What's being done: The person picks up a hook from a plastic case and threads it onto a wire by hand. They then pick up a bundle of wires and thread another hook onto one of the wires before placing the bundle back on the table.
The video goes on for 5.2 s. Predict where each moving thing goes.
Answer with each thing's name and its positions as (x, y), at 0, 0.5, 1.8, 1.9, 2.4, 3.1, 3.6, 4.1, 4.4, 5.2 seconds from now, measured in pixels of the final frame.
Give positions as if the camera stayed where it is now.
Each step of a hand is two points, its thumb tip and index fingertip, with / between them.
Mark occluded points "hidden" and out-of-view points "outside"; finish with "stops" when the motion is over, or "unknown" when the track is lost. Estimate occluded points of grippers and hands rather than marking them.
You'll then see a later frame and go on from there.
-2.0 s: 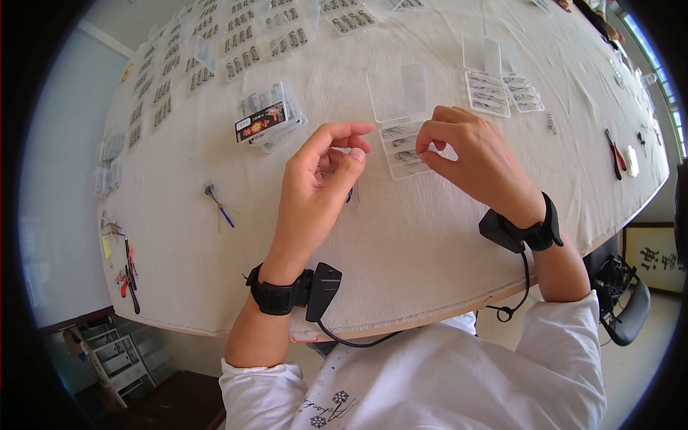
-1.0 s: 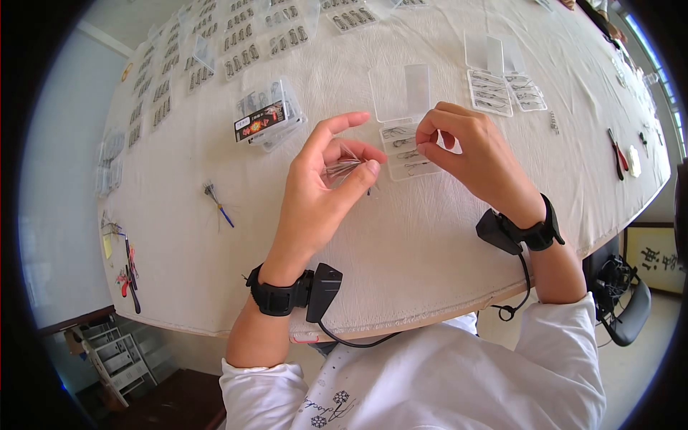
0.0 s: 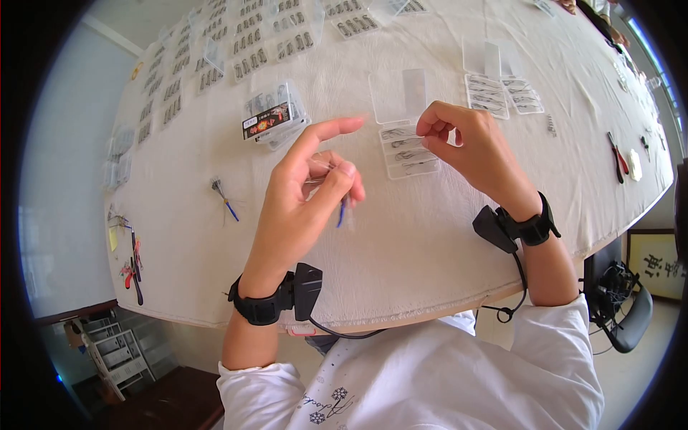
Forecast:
sparse wire bundle with blue handle: (342, 199) (191, 237) (155, 243) stops
beaded wire bundle with blue and yellow handle: (222, 196) (222, 196) (222, 196) (223, 197) (222, 188) (371, 128) (361, 135) (346, 142) (366, 156) (362, 149)
small metal fishing hook: (417, 138) (417, 129) (413, 131) (416, 127) (421, 114) (419, 111) (432, 94) (403, 104) (386, 111) (412, 108)
left hand: (352, 163)/(358, 126) (184, 215)/(177, 186) (214, 197)/(200, 192) (231, 188)/(209, 189) (221, 199)/(219, 172) (375, 137)/(382, 149) (364, 144)/(378, 154) (368, 140)/(384, 144) (392, 168)/(392, 168) (382, 145)/(382, 148)
right hand: (431, 137)/(428, 134) (431, 129)/(428, 126) (427, 132)/(423, 124) (430, 127)/(426, 121) (436, 113)/(431, 110) (434, 115)/(429, 111) (444, 98)/(440, 92) (421, 108)/(417, 100) (408, 115)/(404, 109) (425, 115)/(423, 108)

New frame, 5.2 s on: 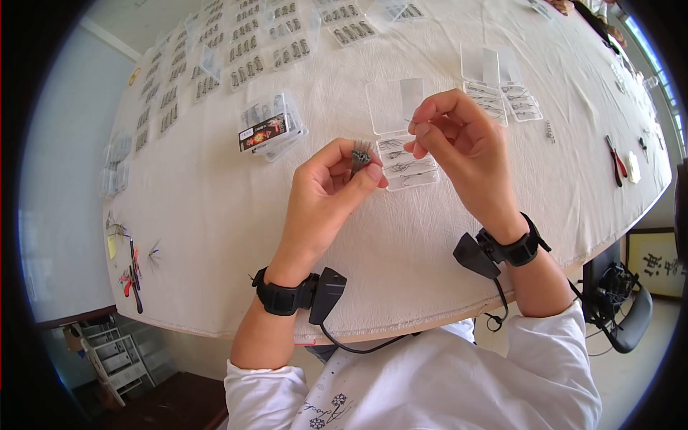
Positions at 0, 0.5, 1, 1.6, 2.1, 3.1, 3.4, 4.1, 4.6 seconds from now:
beaded wire bundle with blue and yellow handle: (359, 163) (357, 157) (356, 159) (358, 162) (358, 162) (361, 151) (364, 153) (375, 151) (412, 155)
small metal fishing hook: (410, 121) (387, 156) (386, 171) (385, 166) (385, 169) (413, 144) (411, 148) hidden hidden
left hand: (379, 160)/(379, 162) (376, 159)/(379, 161) (381, 169)/(375, 169) (379, 164)/(376, 165) (380, 166)/(370, 167) (364, 153)/(374, 145) (367, 156)/(377, 148) (374, 149)/(390, 146) (412, 146)/(410, 130)
right hand: (423, 128)/(420, 121) (401, 154)/(398, 144) (392, 175)/(397, 152) (395, 172)/(398, 150) (396, 175)/(399, 164) (429, 145)/(430, 142) (425, 146)/(428, 142) (624, 191)/(625, 188) (648, 190)/(652, 185)

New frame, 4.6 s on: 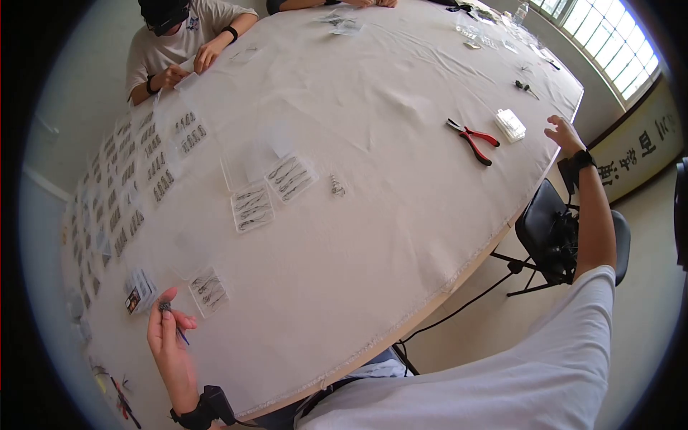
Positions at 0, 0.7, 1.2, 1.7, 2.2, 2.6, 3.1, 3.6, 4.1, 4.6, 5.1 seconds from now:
beaded wire bundle with blue and yellow handle: (168, 313) (138, 312) (149, 294) (164, 297) (166, 321) (147, 366) (141, 359) (140, 357) (144, 350) (148, 343) (148, 343)
thick beaded wire bundle with blue handle: (528, 88) (528, 88) (534, 97) (524, 86) (154, 325) (132, 367) (137, 355) (144, 342) (134, 351) (157, 329) (158, 319)
left hand: (165, 308)/(172, 290) (135, 330)/(147, 335) (145, 317)/(159, 323) (160, 293)/(165, 275) (165, 323)/(169, 297) (146, 365)/(152, 357) (139, 358)/(147, 353) (144, 348)/(144, 350) (131, 354)/(119, 330) (164, 318)/(171, 292) (169, 312)/(175, 300)
right hand: (546, 130)/(549, 120) (531, 101)/(530, 96) (537, 105)/(535, 100) (528, 96)/(525, 96) (219, 297)/(220, 291) (148, 362)/(153, 355) (171, 368)/(173, 363) (189, 349)/(190, 344) (178, 314)/(179, 312) (191, 286)/(192, 281) (198, 289)/(198, 283)

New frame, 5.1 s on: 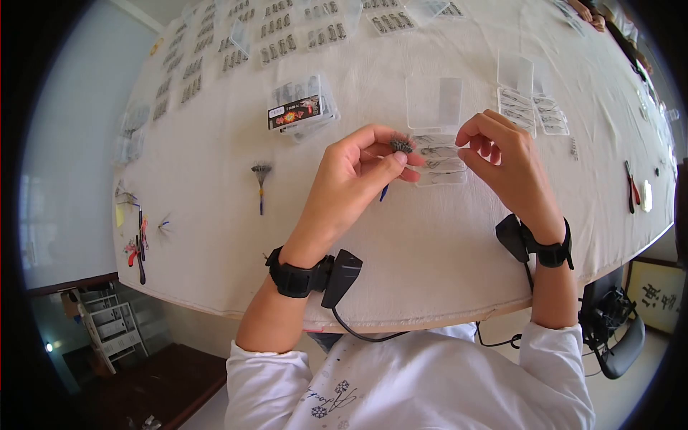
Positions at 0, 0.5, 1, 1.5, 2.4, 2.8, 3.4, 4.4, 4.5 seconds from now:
thick beaded wire bundle with blue handle: (398, 154) (405, 160) (398, 150) (401, 151) (402, 167) (394, 151) stops
small metal fishing hook: hidden hidden hidden (453, 156) (431, 161) (424, 153) (429, 155) stops
left hand: (404, 155)/(408, 143) (410, 161)/(414, 137) (402, 156)/(405, 121) (407, 159)/(406, 125) (420, 167)/(424, 154) (422, 151)/(418, 149) stops
right hand: (466, 152)/(470, 144) (456, 139)/(458, 132) (469, 155)/(473, 150) (466, 155)/(470, 151) (448, 154)/(446, 151) (448, 165)/(447, 149) (444, 160)/(447, 155) stops

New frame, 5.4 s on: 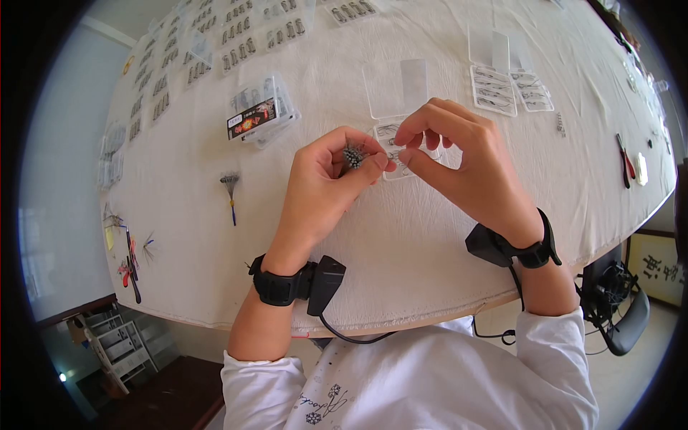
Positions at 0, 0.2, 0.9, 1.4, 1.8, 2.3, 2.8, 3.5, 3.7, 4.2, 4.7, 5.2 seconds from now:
thick beaded wire bundle with blue handle: (353, 157) (351, 160) (354, 162) (349, 161) (353, 162) (357, 165) (357, 167) (363, 170) (360, 170) stops
left hand: (383, 157)/(380, 154) (383, 158)/(379, 154) (386, 160)/(382, 154) (383, 156)/(375, 152) (386, 158)/(378, 155) (390, 159)/(381, 159) (393, 158)/(382, 158) (389, 166)/(383, 165) (387, 163)/(381, 167) (382, 161)/(378, 165) (389, 156)/(387, 159) (393, 159)/(389, 165)
right hand: (414, 147)/(417, 138) (412, 153)/(416, 147) (410, 162)/(416, 157) (404, 157)/(408, 154) (401, 162)/(404, 157) (398, 158)/(406, 158) (395, 161)/(401, 165) (399, 150)/(401, 154) (400, 149)/(402, 154) (419, 129)/(418, 133) (394, 151)/(393, 151) (397, 151)/(397, 151)

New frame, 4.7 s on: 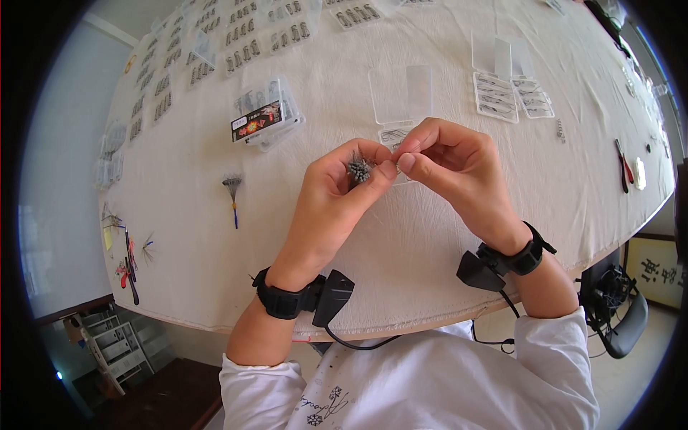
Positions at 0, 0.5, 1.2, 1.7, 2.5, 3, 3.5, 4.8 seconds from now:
thick beaded wire bundle with blue handle: (358, 172) (362, 174) (366, 176) (359, 172) (369, 166) (374, 159) (349, 141) (374, 171)
small metal fishing hook: (396, 164) (397, 165) (400, 168) (394, 164) (391, 176) (394, 190) (374, 152) (392, 178)
left hand: (396, 161)/(393, 165) (399, 164)/(395, 170) (397, 171)/(395, 171) (387, 167)/(386, 146) (383, 174)/(393, 166) (391, 169)/(390, 166) (371, 154)/(367, 159) (384, 178)/(367, 183)
right hand: (401, 156)/(399, 157) (404, 157)/(404, 156) (415, 141)/(415, 144) (407, 162)/(411, 158) (402, 176)/(409, 173) (411, 169)/(416, 167) (409, 164)/(417, 164) (404, 183)/(415, 180)

